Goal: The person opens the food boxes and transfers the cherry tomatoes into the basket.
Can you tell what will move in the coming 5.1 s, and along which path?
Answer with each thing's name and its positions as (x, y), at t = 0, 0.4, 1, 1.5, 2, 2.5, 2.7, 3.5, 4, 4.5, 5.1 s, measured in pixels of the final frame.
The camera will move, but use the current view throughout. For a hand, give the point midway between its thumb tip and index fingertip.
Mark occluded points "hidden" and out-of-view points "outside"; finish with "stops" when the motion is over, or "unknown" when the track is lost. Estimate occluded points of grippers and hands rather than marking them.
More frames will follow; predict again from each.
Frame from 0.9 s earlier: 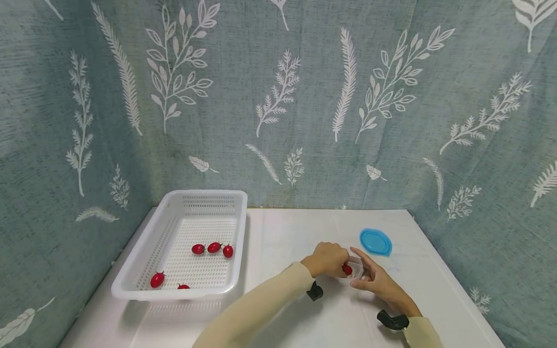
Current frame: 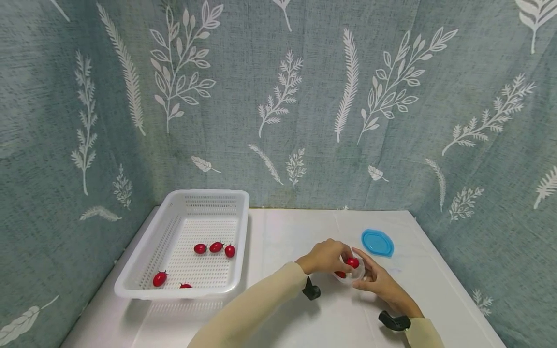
red cherry tomato: (353, 262) (350, 256) (333, 243) (315, 235) (299, 235) (285, 226) (274, 221) (236, 225) (218, 229) (216, 286) (216, 286)
left hand: (344, 265) (341, 258) (325, 246) (308, 239) (292, 240) (278, 231) (268, 226) (230, 230) (213, 234) (202, 235) (223, 222)

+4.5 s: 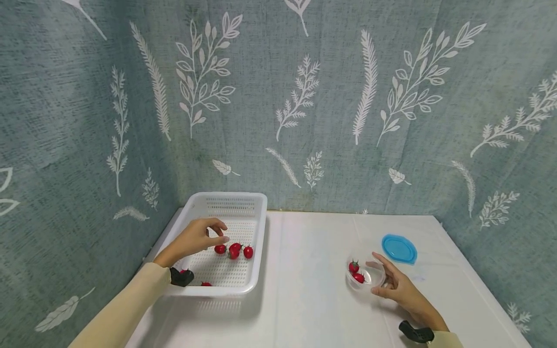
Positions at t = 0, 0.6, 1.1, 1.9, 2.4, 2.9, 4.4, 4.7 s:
left hand: (221, 235) (241, 223) (271, 220) (311, 229) (335, 240) (350, 256) (355, 280) (355, 280)

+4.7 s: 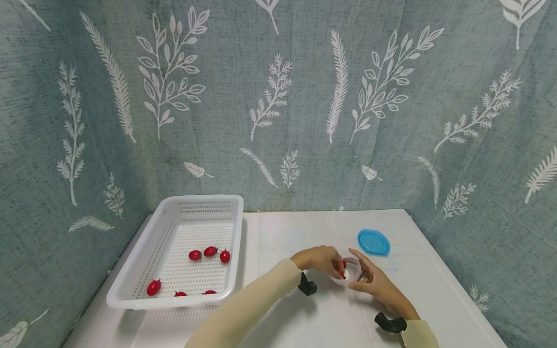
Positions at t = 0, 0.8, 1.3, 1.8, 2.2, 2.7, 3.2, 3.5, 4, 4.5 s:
red cherry tomato: (343, 276) (343, 276) (343, 276) (342, 272) (341, 267) (340, 262) (335, 257) (333, 252) (323, 242) (307, 237)
left hand: (333, 277) (332, 275) (331, 269) (329, 274) (329, 275) (335, 264) (332, 259) (330, 253) (322, 245) (309, 239)

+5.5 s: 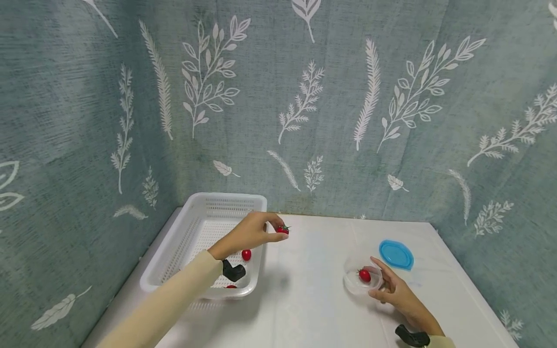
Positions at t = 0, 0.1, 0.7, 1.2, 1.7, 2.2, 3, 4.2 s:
red cherry tomato: (282, 230) (277, 229) (253, 229) (230, 233) (216, 254) stops
left hand: (279, 234) (273, 232) (247, 229) (226, 234) (213, 231) (221, 226) (250, 219) (314, 233)

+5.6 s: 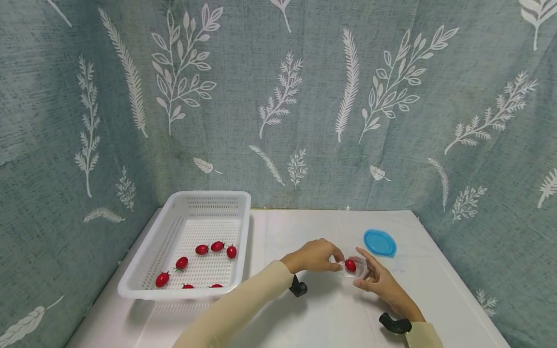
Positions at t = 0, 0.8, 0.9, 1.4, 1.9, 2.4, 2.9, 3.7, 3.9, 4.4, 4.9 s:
red cherry tomato: (350, 265) (350, 265) (350, 265) (350, 265) (350, 265) (353, 271) (356, 267) (350, 255) (350, 254) (349, 252) (345, 246)
left hand: (335, 264) (333, 266) (334, 266) (341, 270) (345, 272) (345, 273) (349, 269) (345, 258) (345, 256) (346, 254) (342, 249)

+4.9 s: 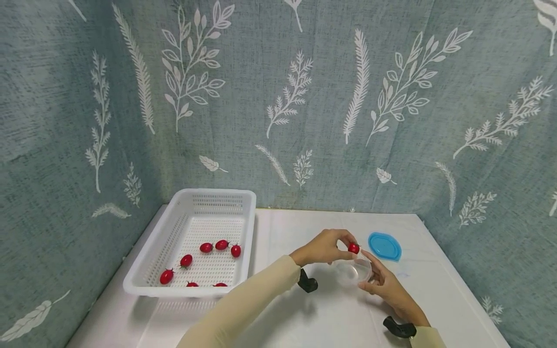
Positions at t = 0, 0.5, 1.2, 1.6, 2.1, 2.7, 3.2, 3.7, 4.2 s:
red cherry tomato: (353, 248) (345, 238) (321, 235) (304, 231) (281, 226) (255, 225) (237, 229) (225, 231) (219, 231)
left hand: (348, 251) (340, 241) (316, 237) (299, 234) (278, 229) (253, 226) (233, 231) (222, 234) (216, 234)

